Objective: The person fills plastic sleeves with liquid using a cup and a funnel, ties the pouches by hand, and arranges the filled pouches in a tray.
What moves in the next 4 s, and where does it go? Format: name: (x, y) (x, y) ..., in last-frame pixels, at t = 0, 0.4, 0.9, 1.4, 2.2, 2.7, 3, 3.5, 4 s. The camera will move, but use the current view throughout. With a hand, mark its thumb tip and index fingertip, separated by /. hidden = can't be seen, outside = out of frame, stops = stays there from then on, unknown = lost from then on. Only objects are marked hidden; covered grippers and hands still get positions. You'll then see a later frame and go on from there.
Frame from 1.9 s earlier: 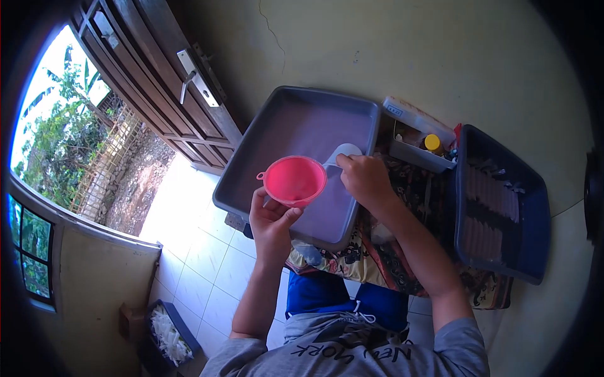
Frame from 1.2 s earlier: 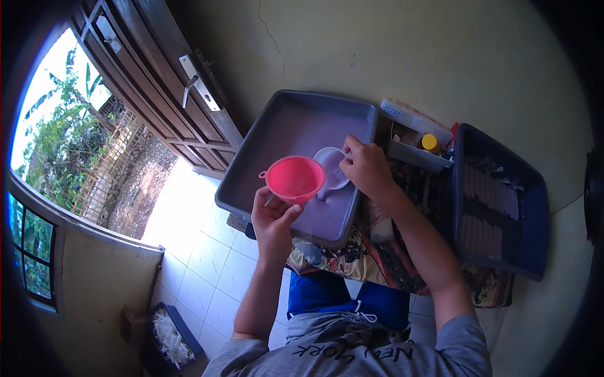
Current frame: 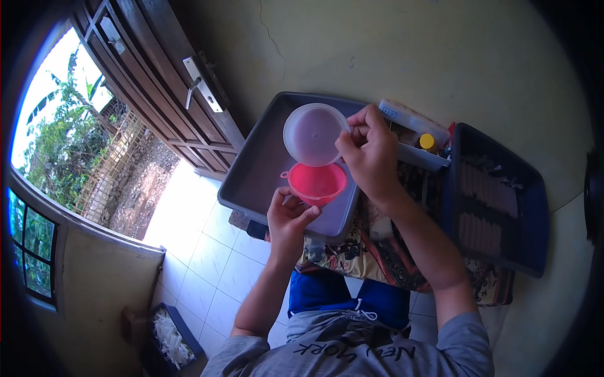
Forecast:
pink plastic funnel: (316, 183) (317, 185) (315, 185) (321, 162) (399, 161) (423, 183) stops
translucent plastic measuring cup: (316, 135) (312, 138) (315, 134) (334, 105) (450, 127) (464, 137) (462, 130) (451, 137) (449, 140)
clear plastic sleeve pouch: (314, 242) (316, 241) (319, 243) (318, 232) (397, 217) (406, 243) (411, 221) stops
left hand: (320, 205)/(302, 192) (320, 205)/(302, 189) (320, 208)/(300, 190) (326, 191)/(304, 171) (404, 201)/(384, 161) (420, 213)/(408, 189) (423, 207)/(409, 183) stops
right hand: (340, 133)/(350, 126) (338, 134)/(346, 131) (339, 134)/(349, 130) (360, 109)/(371, 103) (475, 140)/(480, 136) (486, 150)/(491, 146) (480, 145)/(489, 140) (468, 150)/(479, 148) (467, 150)/(479, 150)

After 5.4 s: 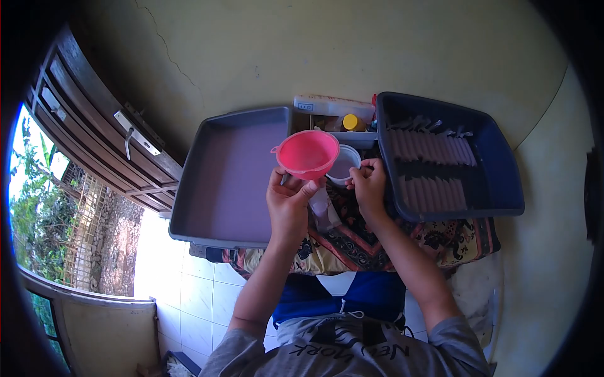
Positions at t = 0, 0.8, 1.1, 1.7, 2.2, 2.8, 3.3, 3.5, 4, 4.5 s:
pink plastic funnel: (308, 155) (312, 154) (311, 154) (336, 149) (337, 151) (340, 162) stops
clear plastic sleeve pouch: (320, 203) (322, 203) (320, 203) (326, 203) (324, 202) (327, 201) (356, 190) (357, 190) (360, 200) (362, 203)
left hand: (317, 180)/(299, 161) (319, 181)/(304, 163) (318, 181)/(304, 164) (329, 181)/(312, 171) (324, 176)/(308, 169) (327, 178)/(314, 165) (340, 180)/(359, 179) (342, 181)/(357, 177) (349, 187)/(358, 189) (353, 193)/(360, 196)
right hand: (351, 168)/(359, 163) (352, 170)/(360, 164) (348, 172)/(357, 163) (340, 171)/(352, 150) (340, 167)/(344, 160) (330, 190)/(331, 182) (359, 133)/(359, 137) (360, 134)/(359, 139) (354, 156)/(359, 156) (353, 163)/(358, 164)

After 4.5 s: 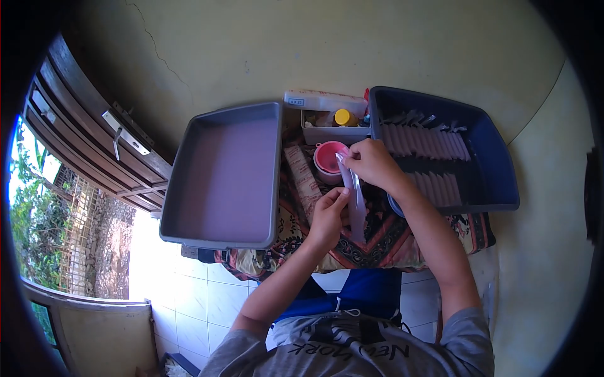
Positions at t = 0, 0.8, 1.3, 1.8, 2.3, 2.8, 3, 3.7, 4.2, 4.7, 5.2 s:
clear plastic sleeve pouch: (356, 200) (353, 200) (356, 202) (355, 202) (352, 193) (353, 220) (353, 216) (347, 221) (338, 217) (339, 218) (341, 225)
left hand: (346, 189)/(354, 193) (343, 191)/(352, 195) (346, 192)/(354, 196) (345, 192)/(354, 195) (346, 188)/(345, 177) (345, 208)/(340, 190) (352, 211)/(344, 180) (348, 209)/(341, 197) (346, 200)/(337, 191) (344, 217)/(343, 212) (347, 222)/(347, 215)
right hand: (346, 159)/(350, 159) (348, 159)/(353, 162) (347, 160)/(353, 160) (346, 160)/(354, 161) (359, 177)/(362, 172) (354, 187)/(354, 181) (354, 188)/(357, 182) (358, 187)/(357, 181) (357, 199)/(353, 189) (363, 205)/(367, 205) (364, 195)/(359, 211)

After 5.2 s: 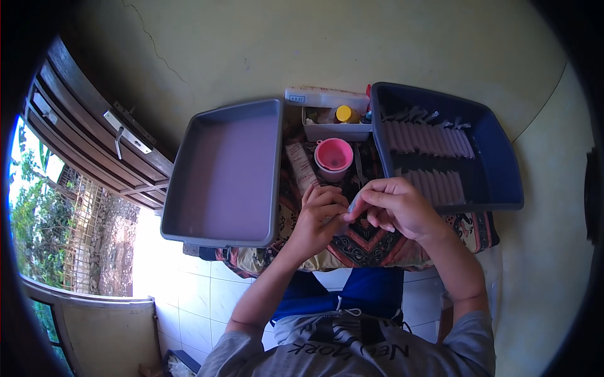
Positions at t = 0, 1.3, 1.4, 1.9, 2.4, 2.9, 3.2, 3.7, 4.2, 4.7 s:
left hand: (347, 220)/(348, 214) (345, 227)/(343, 219) (342, 226)/(341, 219) (348, 227)/(345, 222) (347, 220)/(342, 215) (347, 221)/(345, 217) (351, 219)/(349, 209) (347, 224)/(346, 218) (342, 222)/(342, 220) (335, 219)/(336, 216)
right hand: (364, 193)/(359, 210) (346, 212)/(348, 212) (346, 219)/(350, 221) (353, 228)/(358, 224) (353, 224)/(354, 220) (353, 215)/(356, 211) (357, 212)/(358, 206) (352, 219)/(352, 215) (352, 229)/(354, 231) (352, 250)/(353, 249)

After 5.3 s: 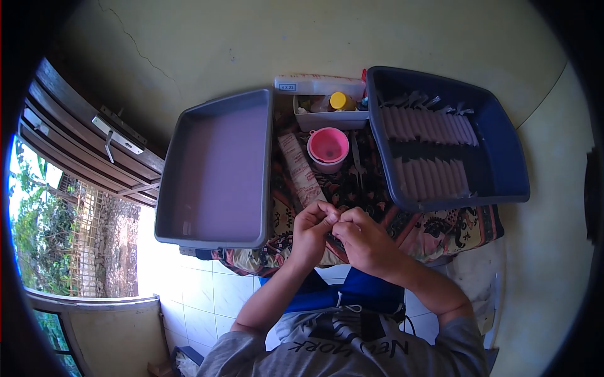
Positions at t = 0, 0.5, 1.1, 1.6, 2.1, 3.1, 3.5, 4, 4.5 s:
clear plastic sleeve pouch: (333, 227) (339, 225) (341, 216) (338, 211) (333, 217) (337, 214) (335, 212) (334, 214) (332, 217)
left hand: (335, 214)/(334, 213) (335, 215)/(333, 214) (334, 205)/(334, 205) (335, 202)/(335, 194) (320, 197)/(324, 197) (336, 200)/(339, 194) (334, 197)/(338, 196) (331, 199)/(334, 196) (329, 201)/(332, 198)
right hand: (340, 236)/(336, 230) (349, 221)/(350, 214) (353, 209)/(358, 207) (347, 205)/(349, 205) (339, 231)/(346, 233) (349, 202)/(353, 197) (346, 206)/(349, 194) (338, 207)/(340, 184) (339, 208)/(337, 187)

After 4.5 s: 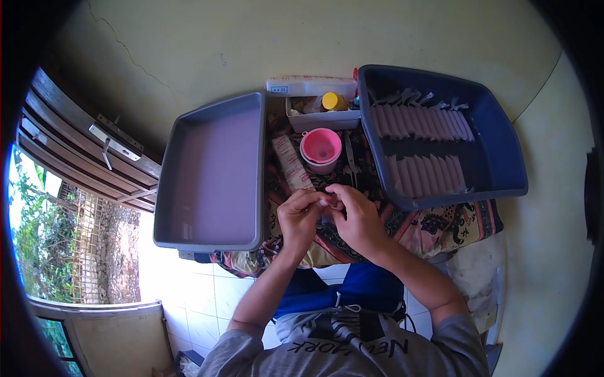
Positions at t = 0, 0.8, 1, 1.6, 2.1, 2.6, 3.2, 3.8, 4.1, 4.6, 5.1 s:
clear plastic sleeve pouch: (326, 217) (321, 216) (321, 220) (323, 220) (323, 221) (319, 220) (325, 217) (331, 228) (328, 221) (356, 193) (426, 172)
left hand: (322, 201)/(325, 198) (321, 199)/(324, 197) (318, 198)/(322, 197) (320, 202)/(324, 204) (322, 202)/(327, 204) (311, 199)/(317, 201) (313, 187)/(318, 190) (307, 180)/(313, 181) (292, 167)/(301, 150) (364, 228)/(347, 187) (422, 197)/(413, 163)
right hand: (332, 208)/(329, 188) (328, 211)/(326, 191) (328, 217)/(326, 201) (334, 215)/(336, 198) (335, 212)/(334, 207) (330, 216)/(331, 210) (327, 218)/(328, 211) (327, 224)/(326, 212) (325, 229)/(328, 197) (351, 207)/(364, 199) (424, 187)/(439, 182)

